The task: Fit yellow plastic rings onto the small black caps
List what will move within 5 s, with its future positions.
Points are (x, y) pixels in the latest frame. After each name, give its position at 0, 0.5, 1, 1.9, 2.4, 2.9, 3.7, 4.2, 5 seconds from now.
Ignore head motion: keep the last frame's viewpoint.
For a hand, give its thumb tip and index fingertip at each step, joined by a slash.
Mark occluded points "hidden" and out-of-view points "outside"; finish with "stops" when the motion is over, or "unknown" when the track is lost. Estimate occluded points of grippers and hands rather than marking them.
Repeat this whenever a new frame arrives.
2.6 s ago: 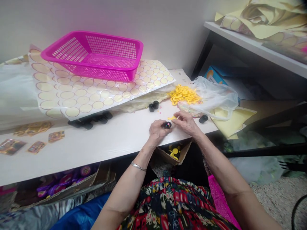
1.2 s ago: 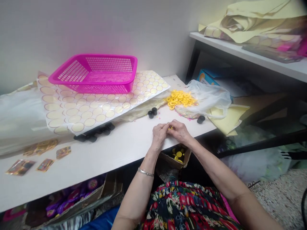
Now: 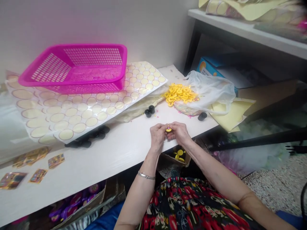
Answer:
small black cap: (168, 132) hidden hidden (168, 132) hidden hidden (166, 135) (167, 133) (179, 145)
yellow plastic ring with lid: (168, 130) (170, 126) (170, 127) (169, 129) (169, 131) (166, 130) (166, 132) (166, 130) (179, 143)
left hand: (168, 123)/(168, 127) (171, 123)/(166, 129) (171, 122)/(167, 129) (170, 122)/(167, 129) (168, 122)/(167, 128) (171, 135)/(169, 133) (165, 129)/(167, 132) (166, 127)/(167, 130) (185, 152)/(182, 138)
right hand: (168, 125)/(168, 127) (166, 130)/(168, 127) (166, 129)/(168, 128) (168, 125)/(169, 128) (167, 125)/(169, 128) (168, 127)/(170, 129) (166, 128)/(168, 131) (163, 126)/(167, 130) (181, 131)/(177, 139)

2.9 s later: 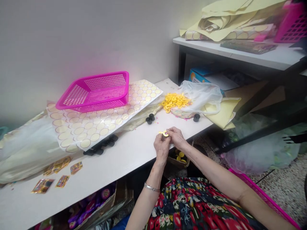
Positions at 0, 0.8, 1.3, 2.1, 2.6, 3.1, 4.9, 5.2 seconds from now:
small black cap: hidden (165, 138) (166, 136) (174, 144) (181, 154) (181, 156) (177, 157) (176, 155)
yellow plastic ring with lid: (165, 134) (164, 134) (165, 133) (174, 142) (184, 152) (183, 155) (176, 158) (175, 156)
left hand: (169, 137)/(168, 136) (163, 132)/(166, 135) (164, 131)/(166, 133) (179, 149)/(176, 137) (188, 156)/(188, 153) (187, 158)/(187, 154) unknown
right hand: (166, 130)/(168, 132) (164, 132)/(166, 134) (162, 130)/(165, 133) (174, 131)/(173, 138) (186, 157)/(177, 147) (185, 160)/(178, 147) (181, 159)/(177, 158) (179, 153)/(176, 155)

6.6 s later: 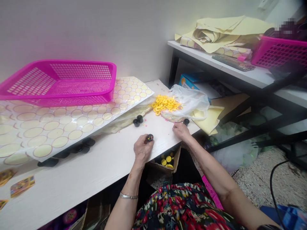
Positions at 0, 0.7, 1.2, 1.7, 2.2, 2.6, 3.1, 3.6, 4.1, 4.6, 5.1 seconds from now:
yellow plastic ring with lid: hidden hidden hidden hidden hidden (153, 108) (163, 133) (162, 135) (150, 140) (150, 140) (155, 137)
right hand: (175, 129)/(173, 130) (164, 132)/(163, 134) (153, 137)/(153, 140) (153, 138)/(152, 140) (159, 120)/(157, 119) (157, 115)/(155, 116) (164, 132)/(163, 130) (165, 134)/(163, 136) (154, 141)/(153, 140) (154, 142)/(153, 143) (152, 139)/(152, 139)

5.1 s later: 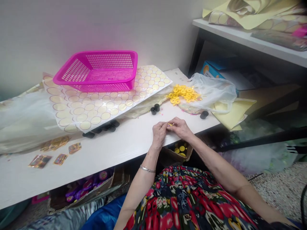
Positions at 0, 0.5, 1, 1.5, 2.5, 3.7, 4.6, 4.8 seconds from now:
small black cap: (168, 129) (171, 130) (170, 128) (174, 131) (186, 152) (181, 151) hidden hidden
yellow plastic ring with lid: (171, 125) (171, 128) (169, 126) (174, 130) (189, 150) (185, 151) (178, 150) (173, 149)
left hand: (169, 123)/(170, 125) (169, 123)/(171, 126) (169, 121)/(168, 123) (182, 133)/(177, 128) (190, 158)/(193, 151) (189, 160)/(188, 152) (115, 136)/(111, 134) (116, 128)/(111, 127)
right hand: (168, 126)/(168, 126) (170, 122)/(170, 126) (171, 121)/(171, 126) (180, 131)/(180, 130) (186, 138)/(181, 144) (188, 161)/(178, 148) (175, 152)/(176, 153) (173, 151)/(173, 152)

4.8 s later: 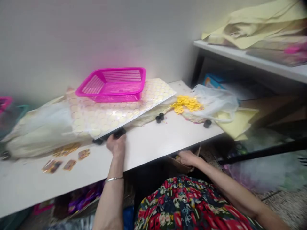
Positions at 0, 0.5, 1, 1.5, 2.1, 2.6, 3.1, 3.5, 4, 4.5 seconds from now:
small black cap: (118, 134) (159, 135) (169, 134) stops
yellow plastic ring with lid: hidden hidden hidden hidden hidden hidden hidden hidden (182, 109) (180, 124)
left hand: (125, 135)/(120, 134) (162, 136)/(159, 133) (173, 136)/(171, 132) stops
right hand: (178, 160)/(178, 160) (179, 136)/(177, 137) (172, 124)/(171, 125) (178, 127)/(177, 128) (173, 132)/(172, 134) (173, 133)/(171, 135) (173, 132)/(172, 134) (173, 133)/(172, 134) (182, 111)/(182, 110) (181, 121)/(181, 125)

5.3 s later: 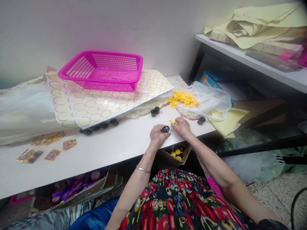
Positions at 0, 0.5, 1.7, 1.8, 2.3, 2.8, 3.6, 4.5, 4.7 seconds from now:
small black cap: (166, 129) (165, 130) (167, 131) (167, 130) (174, 134) (182, 150) (183, 153) (174, 154) hidden
yellow plastic ring with lid: (173, 121) (164, 127) (167, 129) (166, 129) (174, 133) (185, 149) (187, 152) (173, 154) (174, 154)
small black cap: hidden hidden hidden hidden hidden hidden hidden (112, 122) (118, 121)
left hand: (170, 133)/(167, 128) (168, 132)/(166, 131) (167, 123)/(165, 128) (167, 123)/(165, 127) (179, 138)/(175, 134) (188, 158)/(189, 148) (192, 162)/(190, 156) (120, 120)/(115, 121) (129, 121)/(124, 120)
right hand: (172, 124)/(174, 123) (167, 130)/(166, 129) (166, 124)/(167, 127) (167, 124)/(167, 127) (178, 131)/(177, 134) (185, 145)/(181, 143) (188, 156)/(182, 146) (178, 154)/(174, 152) (181, 156)/(175, 152)

